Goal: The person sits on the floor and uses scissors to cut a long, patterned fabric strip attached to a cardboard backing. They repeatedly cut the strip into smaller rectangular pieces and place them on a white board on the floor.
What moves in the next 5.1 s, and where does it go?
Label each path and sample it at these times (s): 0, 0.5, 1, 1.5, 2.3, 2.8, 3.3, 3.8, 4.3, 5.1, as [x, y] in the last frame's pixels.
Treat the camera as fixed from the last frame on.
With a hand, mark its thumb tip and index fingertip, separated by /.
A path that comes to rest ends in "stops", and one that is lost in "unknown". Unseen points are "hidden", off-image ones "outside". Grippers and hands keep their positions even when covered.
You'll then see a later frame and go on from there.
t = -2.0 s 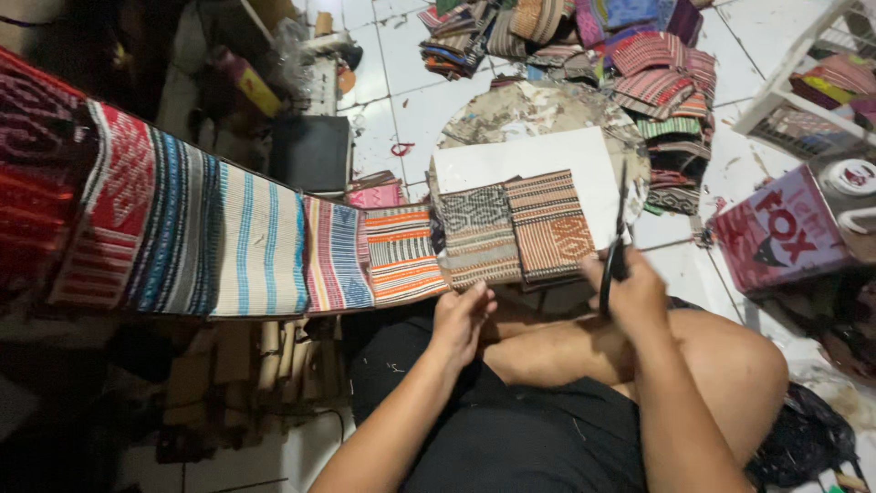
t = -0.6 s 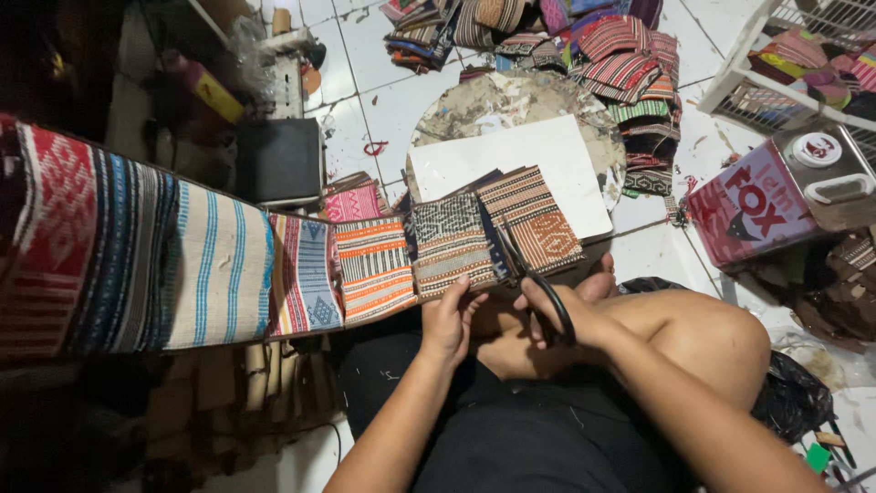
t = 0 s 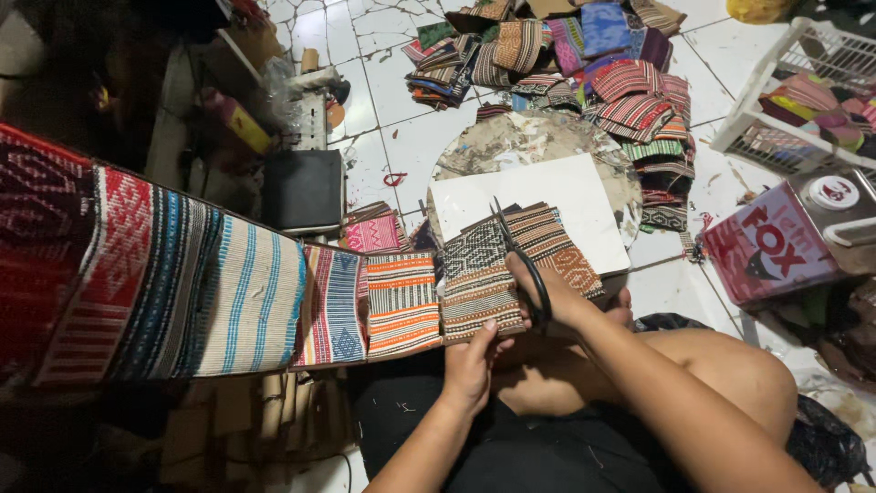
black-handled scissors: [519, 260] [523, 255] [574, 250] [558, 358] [526, 361] [533, 339] [499, 288] [506, 277] [557, 254] [550, 260]
long patchwork fabric strip on cardboard: [246, 294] [250, 297] [276, 290] [275, 287] [275, 285] [265, 291] [268, 295] [267, 296] [295, 268] [273, 272]
grey and black patterned fabric piece: [479, 281] [496, 284] [545, 261] [565, 256] stops
orange striped fabric piece: [402, 303] [404, 306] [445, 278] [450, 276] [447, 283] [444, 285] [446, 293] [451, 294] [490, 266] [493, 266]
pink and blue striped fabric piece: [331, 305] [334, 307] [368, 287] [373, 286] [373, 289] [365, 292] [369, 299] [372, 298] [406, 267] [405, 273]
cream fabric piece with blue stripes: [250, 297] [250, 299] [279, 291] [281, 286] [279, 286] [268, 291] [276, 296] [274, 298] [306, 269] [322, 273]
red, blue and black striped fabric piece: [137, 277] [131, 279] [150, 272] [142, 270] [142, 268] [135, 268] [146, 278] [144, 279] [165, 256] [180, 258]
left hand: [493, 322]/[488, 302] [498, 320]/[496, 304] [455, 316]/[471, 319] [478, 304]/[477, 317] [486, 309]/[479, 315] [481, 313]/[474, 317] [488, 317]/[480, 315] [490, 317]/[484, 318] [449, 314]/[457, 342] [243, 375]/[237, 390]
right hand: [508, 252]/[514, 299] [511, 260]/[520, 296] [552, 281]/[564, 269] [547, 376]/[547, 381] [526, 379]/[515, 394] [528, 342]/[511, 367] [496, 266]/[485, 311] [482, 308]/[490, 296] [531, 286]/[537, 264] [540, 292]/[535, 266]

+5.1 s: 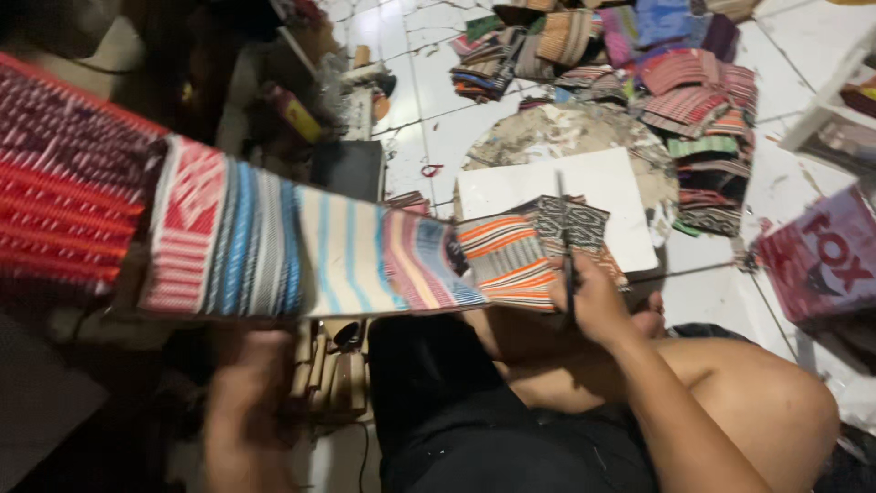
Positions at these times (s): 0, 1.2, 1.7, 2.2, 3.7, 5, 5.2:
black-handled scissors: [567, 257] [666, 241] [626, 257] [559, 381] [535, 336] [507, 294] [504, 265]
long patchwork fabric strip on cardboard: [301, 251] [305, 280] [326, 262] [324, 266] [313, 274] [292, 276] [284, 275]
orange striped fabric piece: [509, 260] [543, 266] [541, 267] [501, 249] [537, 235] stops
pink and blue striped fabric piece: [422, 260] [477, 290] [481, 264] [461, 265] [465, 275] stops
cream fabric piece with blue stripes: [345, 255] [402, 296] [409, 267] [389, 271] [391, 279] [382, 282] [384, 284]
red, blue and black striped fabric piece: [223, 233] [337, 286] [341, 266] [314, 268] [315, 274] [308, 280] [310, 280]
left hand: [272, 341]/[268, 355] [211, 326]/[246, 365] [490, 329]/[479, 317] [487, 297]/[479, 286] [505, 304]/[493, 303] [488, 306]/[479, 307] [490, 314]/[492, 307]
right hand: [553, 288]/[551, 263] [618, 260]/[628, 241] [595, 281]/[608, 263] [550, 389]/[547, 399] [528, 349]/[527, 372] [496, 274]/[489, 320] [494, 266]/[496, 306]

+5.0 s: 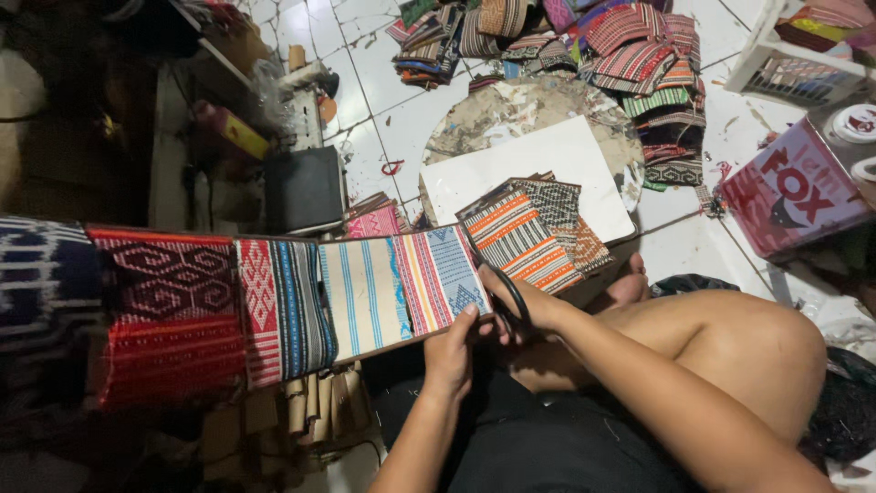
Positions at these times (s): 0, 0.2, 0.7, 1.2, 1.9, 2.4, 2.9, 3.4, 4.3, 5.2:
black-handled scissors: [495, 285] [488, 256] [501, 243] [528, 236] [530, 223] [519, 206] [647, 225] [567, 334] [498, 346] [501, 345]
long patchwork fabric strip on cardboard: [267, 308] [257, 309] [267, 305] [274, 311] [257, 309] [252, 313] [238, 250] [271, 265] [262, 310] [253, 319]
pink and blue striped fabric piece: [442, 278] [446, 275] [459, 265] [472, 268] [438, 279] [445, 285] [456, 254] [466, 227] [464, 250] [460, 266]
cream fabric piece with blue stripes: [364, 296] [367, 298] [380, 289] [390, 289] [366, 296] [369, 301] [440, 200] [401, 247] [391, 283] [391, 300]
red, blue and black striped fabric piece: [285, 310] [287, 308] [297, 303] [305, 307] [283, 308] [280, 312] [335, 228] [312, 259] [299, 302] [296, 314]
left hand: [479, 301]/[470, 302] [482, 309]/[483, 301] [495, 303]/[488, 283] [469, 309]/[473, 292] [411, 312]/[423, 326] [416, 291]/[425, 310] [493, 249]/[493, 203] [454, 256]/[468, 267] [446, 285]/[434, 278] [443, 313]/[440, 318]
right hand: [481, 267]/[482, 313] [478, 259]/[487, 299] [492, 248]/[507, 286] [507, 273]/[513, 256] [531, 263]/[546, 241] [526, 236]/[541, 220] [603, 251]/[615, 244] [547, 353]/[550, 348] [495, 374]/[492, 366] [493, 357]/[498, 378]

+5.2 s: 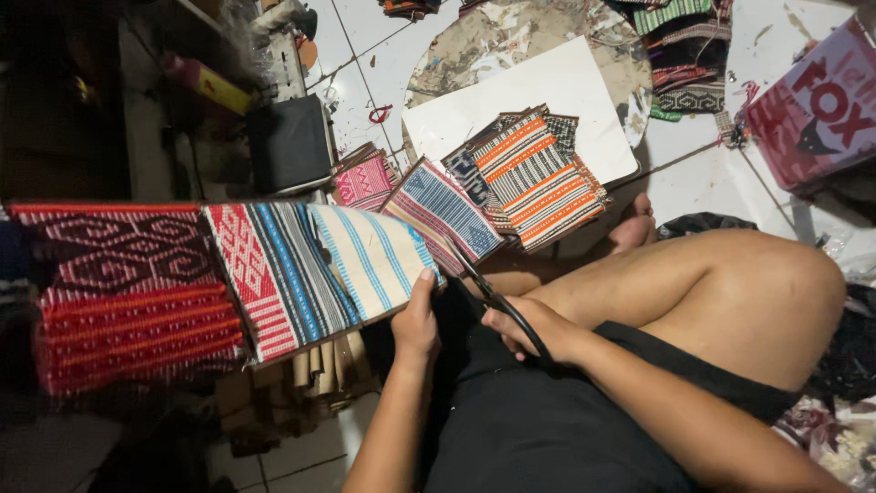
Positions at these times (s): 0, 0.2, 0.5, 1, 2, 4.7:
black-handled scissors: [493, 299] [462, 282] [431, 268] [470, 256] [499, 190] [723, 197]
long patchwork fabric strip on cardboard: [233, 285] [227, 290] [213, 302] [209, 278] [252, 240] [436, 204]
pink and blue striped fabric piece: [445, 215] [445, 215] [445, 215] [431, 232] hidden hidden
cream fabric piece with blue stripes: [376, 257] [369, 269] [366, 279] [349, 274] [427, 215] [626, 154]
red, blue and black striped fabric piece: [278, 278] [272, 286] [267, 296] [255, 276] [310, 232] [514, 236]
left hand: [431, 269]/[430, 273] [423, 283]/[426, 290] [419, 300]/[422, 308] [361, 289]/[377, 297] [410, 290]/[404, 266] outside/[76, 44]
right hand: [484, 311]/[492, 331] [462, 293]/[469, 321] [416, 271]/[448, 315] [455, 263]/[468, 299] [507, 210]/[491, 249] [619, 254]/[663, 150]

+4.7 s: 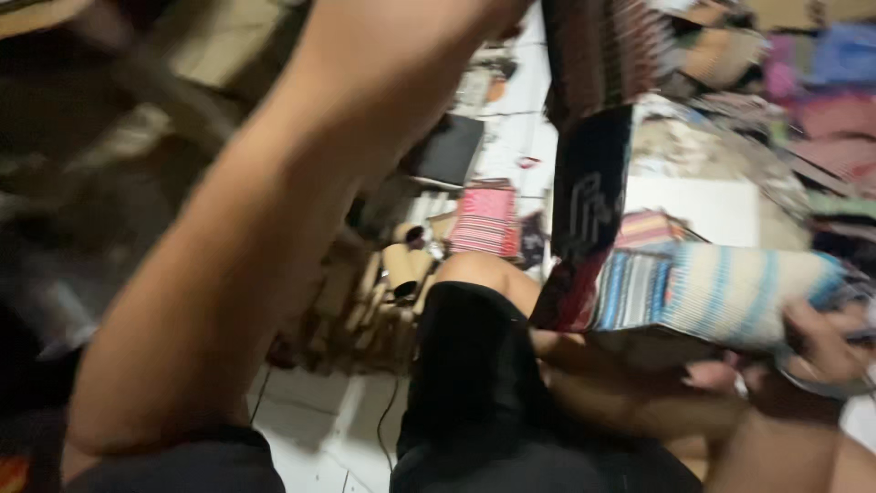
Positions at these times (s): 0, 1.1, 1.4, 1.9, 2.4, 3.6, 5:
black-handled scissors: [828, 373] [703, 288] [721, 269] [669, 355] [580, 375] [576, 296] [667, 285]
long patchwork fabric strip on cardboard: [582, 233] [418, 228] [408, 219] [407, 224] [410, 225] [393, 217] [421, 212]
cream fabric piece with blue stripes: [746, 292] [605, 269] [589, 245] [589, 209] [581, 215] [626, 196] [626, 196]
red, blue and black striped fabric piece: [632, 288] [546, 281] [533, 263] [536, 250] [533, 255] [531, 260] [606, 277]
left hand: outside/[513, 28] [540, 339]/[558, 344] [537, 284]/[535, 278] [552, 290]/[543, 282] [554, 297]/[539, 284] [546, 304]/[542, 298] [532, 303]/[555, 320]
right hand: [695, 374]/[785, 303] [647, 308]/[669, 296] [656, 290]/[683, 275] [631, 352]/[636, 346] [566, 387]/[563, 408] [574, 284]/[565, 331] [621, 306]/[647, 291]

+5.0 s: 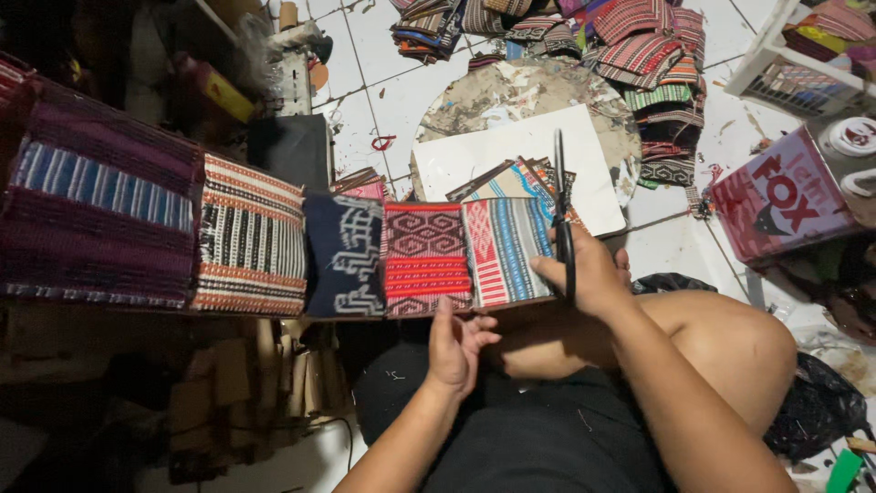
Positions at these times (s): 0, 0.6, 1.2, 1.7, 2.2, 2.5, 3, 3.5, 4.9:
black-handled scissors: [563, 226] [544, 370] [518, 352] [515, 348] [505, 317] [489, 285] [503, 246] [507, 246] [621, 198]
long patchwork fabric strip on cardboard: [294, 249] [302, 244] [293, 247] [294, 248] [258, 245] [250, 249] [258, 246] [258, 246] [187, 145]
red, blue and black striped fabric piece: [512, 251] [519, 242] [519, 248] [516, 253] [519, 258] [532, 257] stops
left hand: [452, 294]/[479, 299] [472, 293]/[472, 297] [483, 293]/[481, 290] [484, 291]/[482, 288] [470, 302]/[468, 302] [472, 312]/[472, 312] [489, 307]/[490, 308] [489, 302]/[488, 305] [33, 296]/[97, 262]
right hand: [533, 263]/[548, 237] [545, 389]/[535, 390] [510, 365]/[501, 366] [508, 362]/[500, 370] [505, 321]/[495, 346] [486, 272]/[485, 321] [496, 243]/[498, 287] [478, 274]/[486, 270] [578, 230]/[590, 213]

